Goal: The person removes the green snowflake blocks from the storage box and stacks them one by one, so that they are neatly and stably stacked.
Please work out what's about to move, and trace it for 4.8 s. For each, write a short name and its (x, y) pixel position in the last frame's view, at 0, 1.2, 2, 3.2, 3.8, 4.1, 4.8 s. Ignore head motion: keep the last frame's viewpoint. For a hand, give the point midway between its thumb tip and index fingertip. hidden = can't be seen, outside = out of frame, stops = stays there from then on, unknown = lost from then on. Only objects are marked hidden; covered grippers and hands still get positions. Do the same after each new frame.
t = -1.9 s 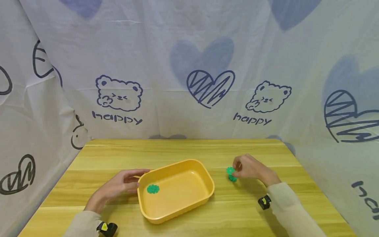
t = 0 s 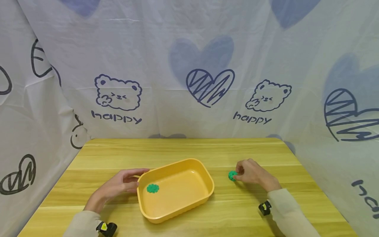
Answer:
right hand: (232, 174) (229, 169) (230, 170) (180, 173) (157, 182) (152, 187) (154, 188)

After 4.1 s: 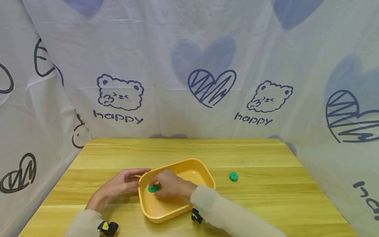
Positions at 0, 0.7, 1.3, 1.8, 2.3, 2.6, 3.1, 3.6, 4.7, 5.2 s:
green snowflake block: (153, 189) (155, 192) (167, 201) (168, 201) (170, 203) (171, 201) (181, 187) (200, 176) (233, 170) (234, 174)
right hand: (153, 186) (155, 188) (164, 191) (171, 196) (172, 197) (175, 196) (183, 184) (201, 175) (232, 169) (233, 172)

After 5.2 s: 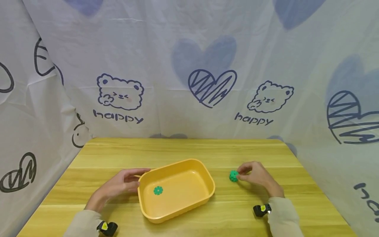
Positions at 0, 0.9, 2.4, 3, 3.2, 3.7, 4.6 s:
right hand: (233, 172) (232, 174) (225, 167) (189, 171) (179, 177) (165, 184) (161, 189)

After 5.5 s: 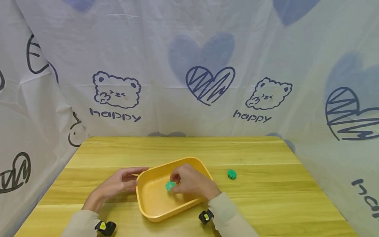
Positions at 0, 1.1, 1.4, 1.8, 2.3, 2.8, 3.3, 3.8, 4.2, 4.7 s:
green snowflake block: (171, 186) (219, 166) (225, 167) (229, 169) (232, 170) stops
right hand: (171, 183) (217, 165) (223, 166) (226, 166) (229, 168) (229, 169) (229, 170) (228, 170) (225, 171) (226, 171)

